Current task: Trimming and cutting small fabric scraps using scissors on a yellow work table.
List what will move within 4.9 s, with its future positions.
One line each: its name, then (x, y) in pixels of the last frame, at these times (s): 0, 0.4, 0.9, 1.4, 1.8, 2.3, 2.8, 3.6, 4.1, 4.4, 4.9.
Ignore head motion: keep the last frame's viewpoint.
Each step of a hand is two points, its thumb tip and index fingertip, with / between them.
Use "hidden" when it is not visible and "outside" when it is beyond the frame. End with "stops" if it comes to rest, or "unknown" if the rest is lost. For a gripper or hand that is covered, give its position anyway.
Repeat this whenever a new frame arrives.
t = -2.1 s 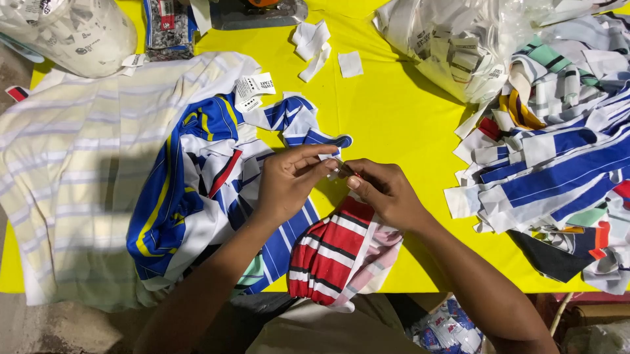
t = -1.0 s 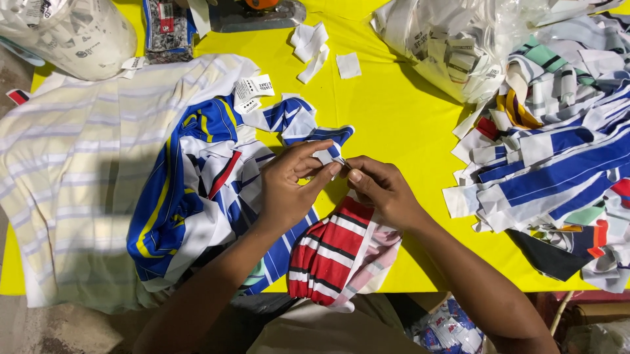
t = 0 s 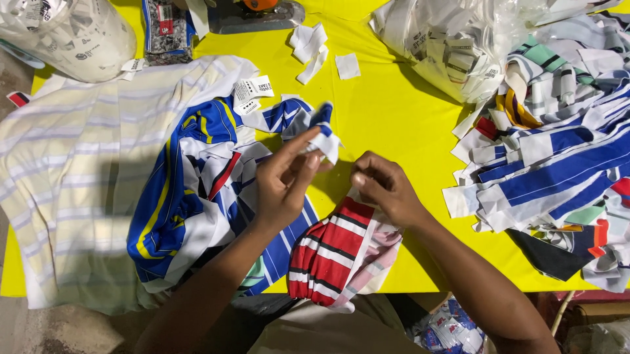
black thread snips: (376, 157) (399, 150) (379, 183) (375, 181) (377, 173) (384, 168) (382, 174) (385, 170) (384, 165) stops
blue and white striped fabric strip: (313, 128) (320, 148) (315, 161) (319, 178) (318, 183) (327, 188) (329, 195) (322, 189) stops
left hand: (318, 164)/(323, 135) (345, 202)/(365, 161) (346, 203)/(353, 154) (344, 192)/(331, 190) (335, 190)/(347, 178) (341, 191)/(346, 166) (340, 183)/(331, 191) (343, 200)/(352, 196) (338, 193)/(350, 193) (344, 198)/(348, 193) (338, 195)/(349, 195)
right hand: (355, 177)/(347, 177) (374, 156)/(363, 154) (352, 203)/(351, 201) (352, 203)/(357, 198) (350, 195)/(359, 191) (356, 186)/(366, 184) (356, 190)/(365, 188) (359, 188)/(366, 186) (357, 181)/(363, 182) (356, 174)/(364, 174) (355, 172)/(362, 173)

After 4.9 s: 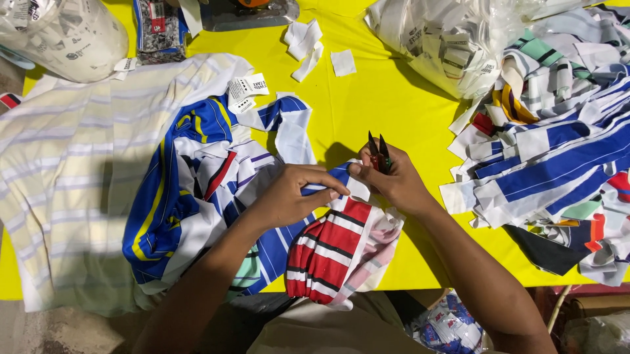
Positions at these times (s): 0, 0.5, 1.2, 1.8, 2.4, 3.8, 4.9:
black thread snips: (380, 155) (379, 154) (378, 164) (371, 178) (366, 180) stops
blue and white striped fabric strip: (315, 185) (314, 184) (312, 178) (308, 172) (307, 171) (309, 176) (308, 178)
left hand: (334, 191)/(346, 191) (337, 190)/(343, 187) (337, 186)/(342, 176) (330, 178)/(336, 169) (329, 176)/(334, 164) (334, 179)/(338, 164) (334, 182)/(339, 169)
right hand: (352, 168)/(358, 168) (351, 168)/(358, 167) (352, 164)/(353, 155) (357, 186)/(341, 177) (354, 184)/(340, 179) stops

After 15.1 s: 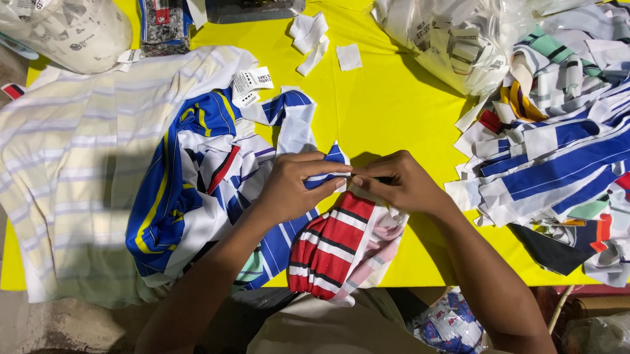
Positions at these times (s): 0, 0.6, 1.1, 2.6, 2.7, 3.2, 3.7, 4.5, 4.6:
black thread snips: (368, 177) (369, 178) (376, 175) (397, 152) (396, 151) (402, 148) stops
blue and white striped fabric strip: (315, 180) (316, 181) (316, 177) (333, 160) (329, 160) (328, 154) (323, 149) stops
left hand: (343, 177)/(351, 166) (343, 180)/(351, 169) (342, 179)/(351, 162) (333, 163)/(308, 172) (343, 186)/(324, 198) (334, 172)/(333, 174) (325, 153)/(311, 133) (346, 176)/(360, 138) (343, 180)/(351, 144)
right hand: (356, 178)/(340, 174) (354, 180)/(338, 177) (365, 178)/(349, 174) (371, 165)/(369, 168) (374, 164)/(370, 164) (382, 161)/(374, 159) (384, 153)/(375, 148) (387, 162)/(375, 155) (388, 158)/(377, 154)

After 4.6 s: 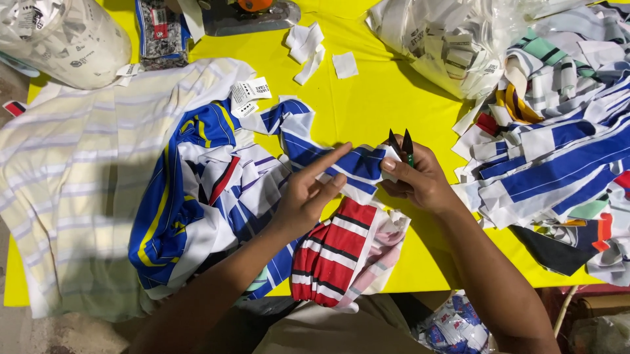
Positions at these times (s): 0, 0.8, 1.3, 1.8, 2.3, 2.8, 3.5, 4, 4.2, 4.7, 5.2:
black thread snips: (403, 149) (398, 148) (398, 149) (397, 150) (393, 150) (388, 156) (384, 173) (376, 180) (370, 177) (368, 175) (366, 175)
left hand: (344, 188)/(352, 151) (344, 182)/(353, 165) (344, 184)/(358, 179) (342, 179)/(351, 168) (344, 182)/(355, 172) (342, 181)/(348, 165) (340, 174)/(349, 158) (334, 173)/(338, 157) (332, 174)/(337, 157) (335, 175)/(339, 158) (339, 177)/(343, 158)
right hand: (388, 163)/(377, 160) (384, 161)/(376, 157) (383, 161)/(377, 160) (379, 158)/(376, 159) (375, 158)/(373, 158) (367, 154)/(367, 143) (376, 168)/(355, 165) (364, 186)/(352, 183) (361, 178)/(348, 180) (360, 174)/(347, 175) (357, 176)/(346, 173)

